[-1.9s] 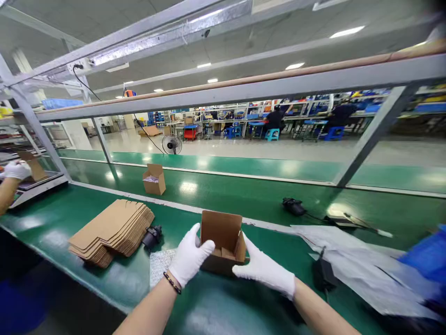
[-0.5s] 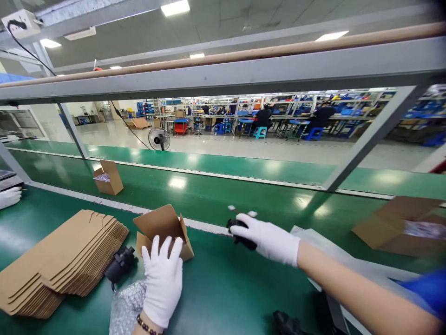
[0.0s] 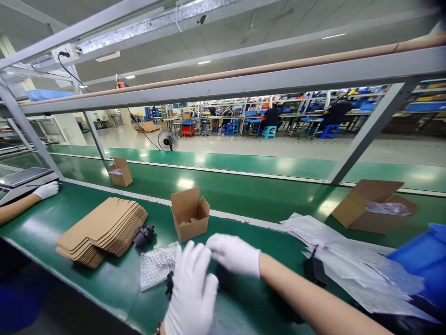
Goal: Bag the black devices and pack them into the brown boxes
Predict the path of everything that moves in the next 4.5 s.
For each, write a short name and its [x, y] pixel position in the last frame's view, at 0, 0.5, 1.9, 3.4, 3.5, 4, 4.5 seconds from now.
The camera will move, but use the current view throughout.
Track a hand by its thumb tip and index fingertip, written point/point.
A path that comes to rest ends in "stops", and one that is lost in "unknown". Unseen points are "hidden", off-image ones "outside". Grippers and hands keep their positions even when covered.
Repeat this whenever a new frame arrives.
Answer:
black pump with wired adapter: [199, 270] [203, 293] [225, 275] [205, 261] [204, 258] [203, 258] [219, 280]
bubble wrap bag: hidden hidden [285, 226] [247, 251] [247, 247] [242, 249] [246, 257]
left hand: [208, 279]/[211, 252] [236, 311]/[224, 281] [238, 295]/[232, 276] [225, 264]/[218, 238] [222, 261]/[218, 240] [221, 266]/[218, 239] [226, 291]/[223, 248]
right hand: [219, 259]/[206, 254] [247, 264]/[238, 266] [269, 217]/[270, 213] [231, 262]/[236, 276] [233, 263]/[232, 271] [228, 264]/[223, 266] [230, 274]/[227, 283]

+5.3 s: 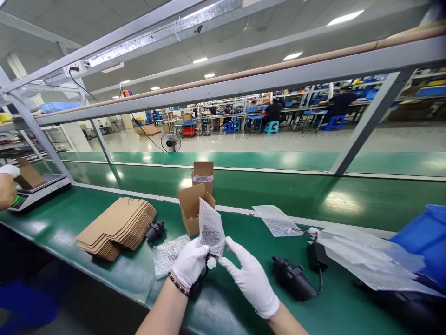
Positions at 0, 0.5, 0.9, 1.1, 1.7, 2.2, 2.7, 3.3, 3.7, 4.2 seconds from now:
black pump with wired adapter: [209, 253] [214, 251] [210, 259] [214, 261] [210, 265] [205, 276] [196, 287] [188, 282] [203, 266] [211, 245]
bubble wrap bag: [211, 228] [224, 235] [228, 244] [231, 248] [230, 254] [230, 265] [220, 280] [219, 283] [219, 270] [228, 244]
left hand: [213, 245]/[214, 246] [218, 260]/[215, 253] [215, 255]/[213, 238] [220, 265]/[224, 255] [215, 257]/[216, 263] [224, 287]/[225, 293] [190, 282]/[185, 271] [175, 265]/[184, 259] [188, 248]/[196, 247] [202, 237]/[198, 231]

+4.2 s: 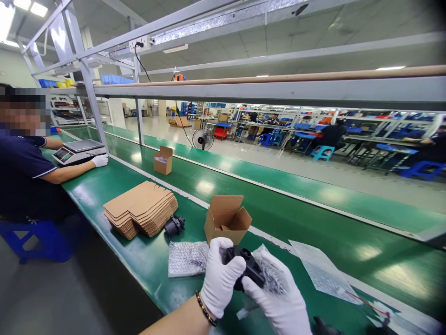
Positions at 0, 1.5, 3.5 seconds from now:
brown cardboard box: [226, 221] [230, 222] [264, 233]
black pump with wired adapter: [246, 267] hidden [259, 244]
bubble wrap bag: [268, 274] hidden [261, 239]
left hand: [243, 257]/[232, 245] [223, 244]/[226, 238] [254, 258]/[251, 242]

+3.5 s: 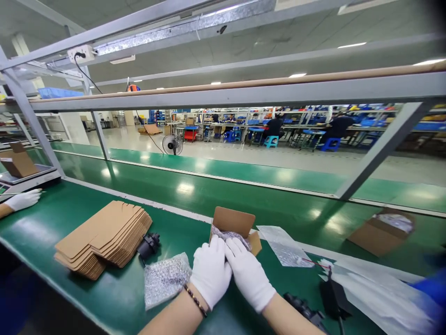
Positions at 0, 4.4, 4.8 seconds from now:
brown cardboard box: [234, 233] [201, 189] [201, 189]
bubble wrap bag: [231, 240] [201, 186] [201, 186]
brown cardboard box: hidden [232, 301] [230, 275]
right hand: [230, 253]/[219, 246] [249, 328]/[245, 278] [243, 263]/[241, 249]

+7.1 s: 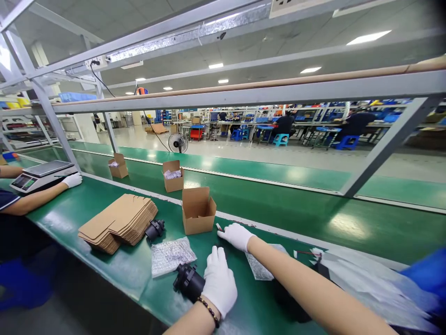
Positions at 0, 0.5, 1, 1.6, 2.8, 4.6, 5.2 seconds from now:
black pump with wired adapter: [199, 279] [215, 254] [220, 262] [218, 254] [222, 270] [222, 263] [209, 261]
bubble wrap bag: [267, 262] [267, 262] [267, 262] [262, 250] hidden hidden [247, 246]
left hand: [227, 275]/[221, 250] [223, 264]/[220, 259] [226, 270]/[219, 264] [222, 267]/[217, 262] [225, 289]/[229, 272] [229, 283]/[225, 249] [229, 278]/[228, 253]
right hand: [224, 238]/[222, 233] [252, 234]/[245, 233] [232, 254]/[230, 267] [250, 260]/[249, 266] unknown

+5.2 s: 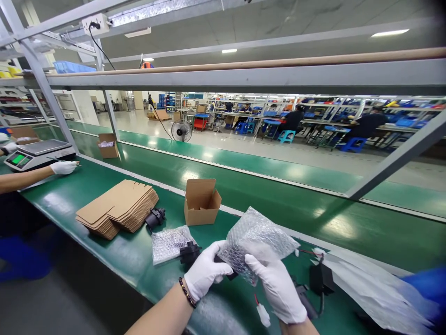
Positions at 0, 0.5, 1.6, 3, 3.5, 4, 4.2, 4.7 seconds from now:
black pump with wired adapter: [223, 262] [221, 256] [220, 249] [213, 266] [218, 276] [221, 283] [231, 286] [220, 279]
bubble wrap bag: [255, 242] [236, 232] [243, 248] [250, 255] [247, 290] [226, 271] [234, 251] [222, 265]
left hand: [232, 272]/[232, 246] [228, 254]/[224, 245] [223, 247]/[216, 245] [204, 255]/[195, 228] [222, 268]/[221, 268] unknown
right hand: [245, 253]/[242, 242] [240, 265]/[246, 244] [222, 271]/[220, 278] [245, 249]/[247, 242] [235, 296]/[246, 292] [223, 287]/[215, 258] [225, 261]/[224, 233] [229, 303]/[215, 250]

